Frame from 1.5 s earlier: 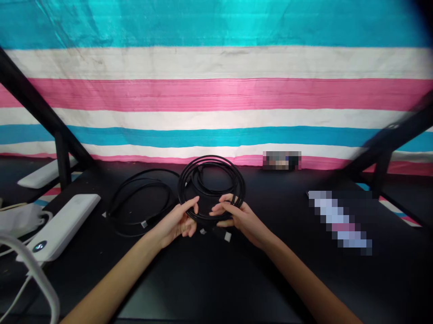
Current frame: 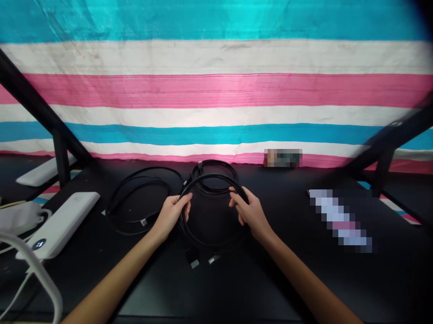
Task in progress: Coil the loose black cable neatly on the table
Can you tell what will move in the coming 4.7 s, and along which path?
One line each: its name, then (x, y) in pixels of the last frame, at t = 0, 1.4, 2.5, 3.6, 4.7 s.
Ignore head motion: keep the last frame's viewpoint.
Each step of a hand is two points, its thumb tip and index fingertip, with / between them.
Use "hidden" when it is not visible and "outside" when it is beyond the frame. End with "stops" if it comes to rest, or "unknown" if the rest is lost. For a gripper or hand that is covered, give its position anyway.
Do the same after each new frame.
coiled black cable: (214, 211) (209, 222) (208, 239) (223, 198) (215, 182)
left hand: (194, 193)/(188, 213) (192, 190)/(196, 193) (198, 204)/(202, 196) (207, 205)/(205, 210) (207, 200)/(203, 199)
right hand: (231, 192)/(229, 189) (233, 190)/(225, 183) (223, 205)/(214, 193) (245, 183)/(242, 186) (229, 191)/(227, 192)

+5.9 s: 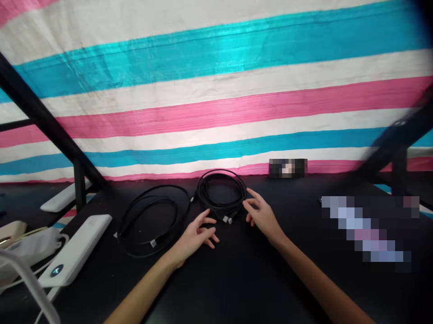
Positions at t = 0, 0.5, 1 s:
left hand: (217, 227)/(212, 207) (208, 220)/(204, 209) (213, 225)/(210, 207)

